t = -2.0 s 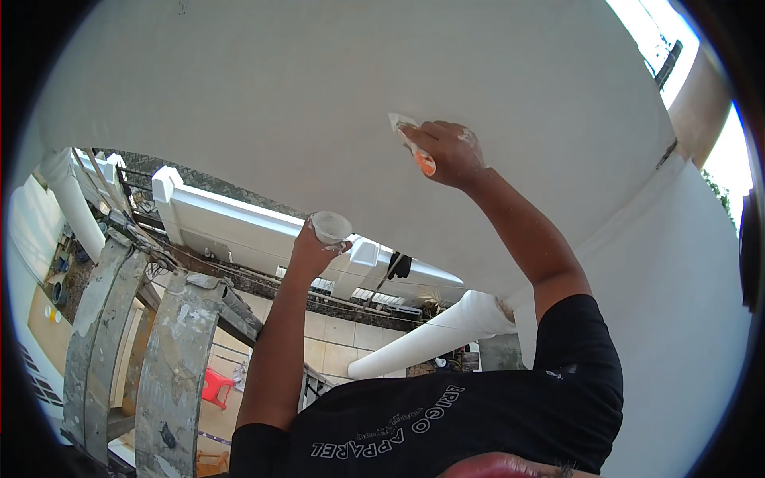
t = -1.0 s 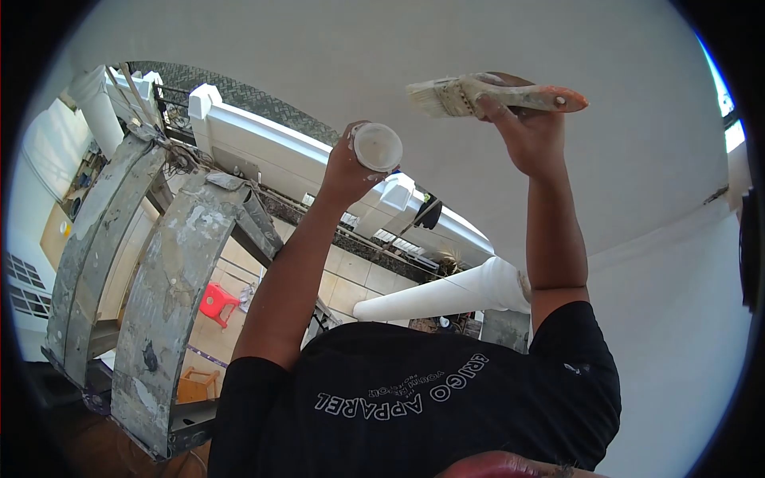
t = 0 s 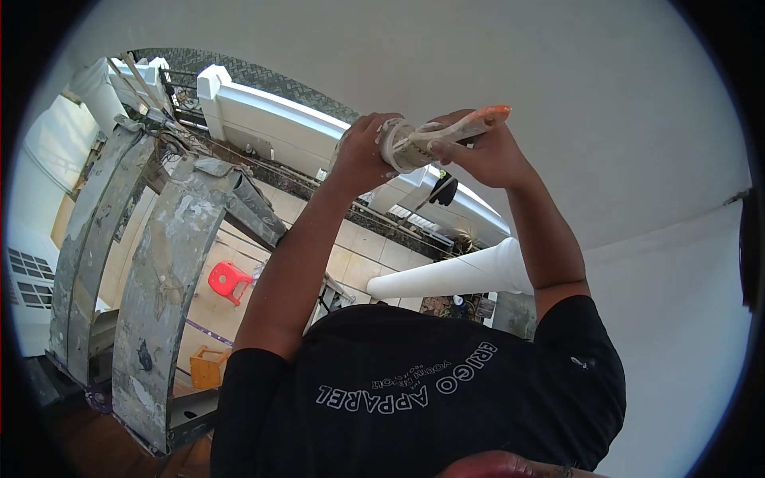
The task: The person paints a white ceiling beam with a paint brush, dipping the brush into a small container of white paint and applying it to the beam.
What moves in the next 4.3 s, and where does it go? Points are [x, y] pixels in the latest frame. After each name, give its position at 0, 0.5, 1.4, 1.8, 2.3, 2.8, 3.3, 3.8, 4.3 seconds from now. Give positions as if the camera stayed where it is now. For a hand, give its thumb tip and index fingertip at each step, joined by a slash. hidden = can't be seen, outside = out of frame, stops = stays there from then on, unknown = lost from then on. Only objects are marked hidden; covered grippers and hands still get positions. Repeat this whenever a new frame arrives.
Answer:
paint brush with orange-tipped handle: [448, 135] [540, 52] [435, 102] [473, 73] [481, 163] [473, 179] [485, 63] [461, 132] [494, 99]
small plastic cup of white paint: [397, 145] [387, 137] [385, 133] [370, 117] [364, 119] [361, 130] [367, 129] stops
left hand: [407, 164]/[401, 120] [391, 157]/[383, 113] [386, 154]/[376, 111] [385, 138]/[363, 99] [378, 136]/[356, 99] [371, 145]/[363, 116] [382, 148]/[369, 116] [388, 146]/[375, 112] [387, 140]/[369, 110]
right hand: [432, 145]/[428, 130] [528, 42]/[535, 29] [441, 103]/[432, 86] [479, 79]/[468, 60] [475, 158]/[480, 151] [477, 178]/[480, 177] [491, 57]/[503, 67] [450, 125]/[467, 132] [485, 101]/[489, 81]

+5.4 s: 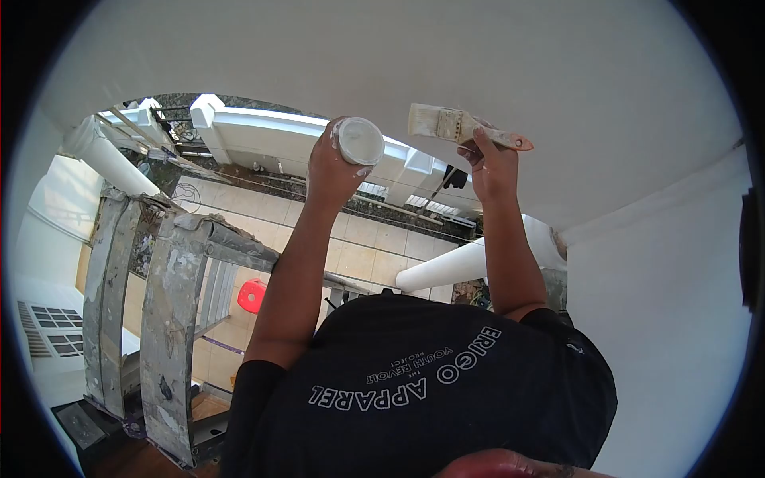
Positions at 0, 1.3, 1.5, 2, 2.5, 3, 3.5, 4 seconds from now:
paint brush with orange-tipped handle: [469, 128] [441, 176] [468, 179] [462, 208] [422, 179] [442, 172] [465, 115] [474, 130]
small plastic cup of white paint: [359, 141] [377, 165] [385, 169] [394, 197] [389, 208] [376, 183] stops
left hand: [377, 157]/[350, 122] [391, 182]/[377, 139] [392, 188]/[384, 145] [394, 221]/[400, 177] [391, 234]/[390, 197] [393, 205]/[377, 166] [388, 195]/[371, 164] [395, 197]/[377, 164]
right hand: [473, 131]/[473, 122] [453, 172]/[456, 165] [477, 178]/[480, 169] [464, 228]/[459, 198] [429, 195]/[424, 186] [459, 167]/[454, 169] [460, 125]/[457, 113] [465, 140]/[463, 126]

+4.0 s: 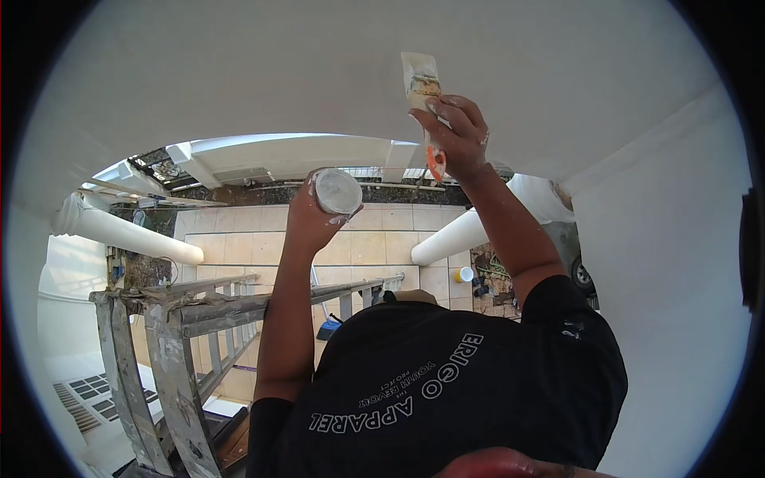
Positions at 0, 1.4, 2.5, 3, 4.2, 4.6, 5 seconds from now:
paint brush with orange-tipped handle: [427, 111] [371, 115] [382, 149] outside hidden [375, 67] hidden
left hand: [362, 206]/[334, 177] [355, 204]/[324, 168] [358, 207]/[329, 170] [364, 215]/[335, 175] [361, 218]/[337, 171] [364, 221]/[342, 178] [365, 224]/[344, 180]
right hand: [420, 125]/[412, 112] [378, 132]/[363, 123] [387, 168]/[379, 165] outside unknown

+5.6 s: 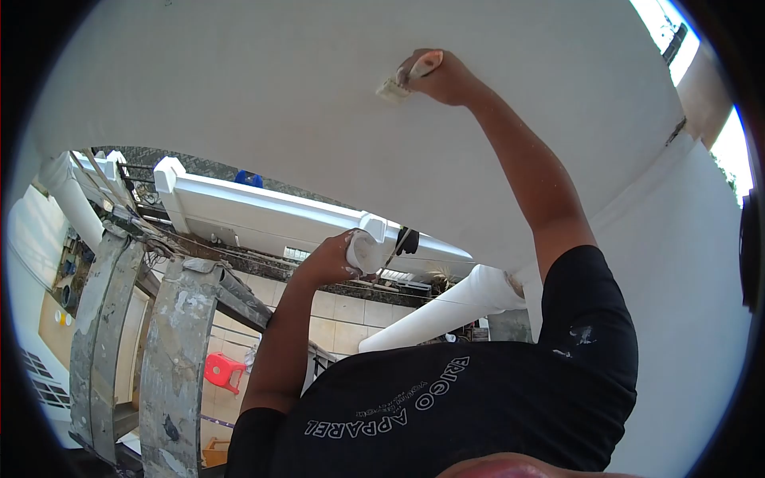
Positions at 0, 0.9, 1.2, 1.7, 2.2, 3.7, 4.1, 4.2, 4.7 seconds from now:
paint brush with orange-tipped handle: [408, 75] [434, 246] [392, 253] [416, 228] [399, 246] [413, 260] [440, 256] [441, 258] [455, 249]
small plastic cup of white paint: [365, 252] [339, 236] [327, 247] [323, 251] [336, 249] [355, 266] [338, 255] [349, 261] [355, 263]
left hand: [369, 282]/[367, 242] [362, 255]/[336, 216] [339, 262]/[322, 224] [337, 263]/[323, 226] [362, 271]/[334, 232] [372, 284]/[350, 241] [360, 263]/[338, 237] [357, 254]/[345, 235] [371, 275]/[348, 237]
right hand: [405, 81]/[405, 76] [425, 265]/[428, 254] [409, 239]/[400, 232] [422, 222]/[417, 218] [403, 259]/[408, 241] [425, 259]/[424, 248] [450, 257]/[452, 247] [451, 260]/[455, 250] [458, 250]/[464, 238]

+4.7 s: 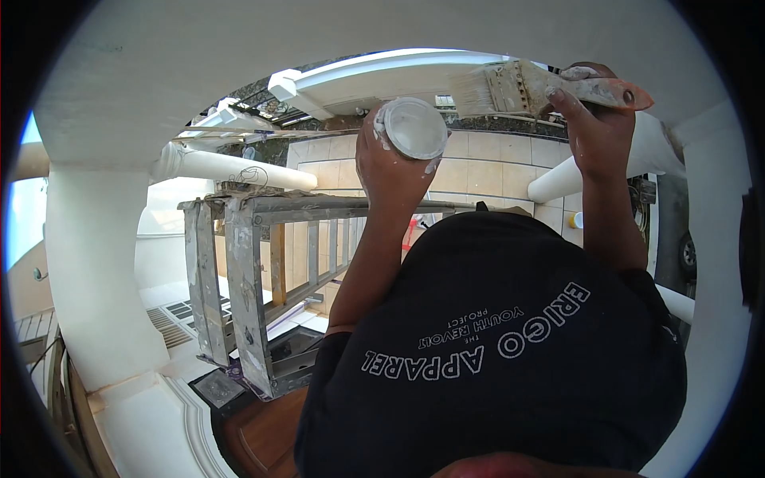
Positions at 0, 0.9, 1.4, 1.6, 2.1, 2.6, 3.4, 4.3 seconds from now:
paint brush with orange-tipped handle: [545, 91] [474, 178] [467, 114] [485, 117] [509, 138] [565, 127] [472, 133] [527, 78]
small plastic cup of white paint: [414, 129] [399, 195] [388, 155] [407, 143] [416, 137] [419, 137] [427, 136] [409, 129]
left hand: [444, 138]/[389, 104] [401, 223]/[401, 150] [417, 193]/[395, 123] [430, 169]/[404, 111] [448, 155]/[404, 105] [451, 151]/[398, 104] [446, 147]/[413, 107] [428, 151]/[394, 107]
right hand: [549, 92]/[558, 72] [514, 188]/[489, 188] [467, 135]/[464, 104] [475, 139]/[480, 115] [504, 152]/[512, 129] [576, 138]/[593, 113] [455, 171]/[471, 120] [541, 68]/[540, 85]

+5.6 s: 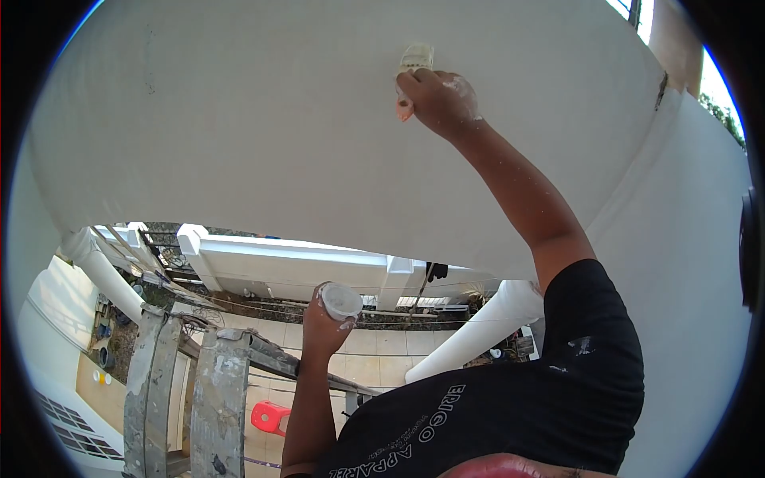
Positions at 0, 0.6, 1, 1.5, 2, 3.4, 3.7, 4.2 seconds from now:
paint brush with orange-tipped handle: [411, 81] [413, 194] [404, 58] [383, 69] [374, 165] [402, 192] [408, 264] [425, 293]
right hand: [409, 91]/[411, 88] [414, 199]/[414, 194] [405, 71]/[405, 69] [384, 75]/[387, 73] [372, 175]/[373, 170] [393, 182]/[408, 192] [423, 253]/[416, 257] [436, 291]/[433, 288]

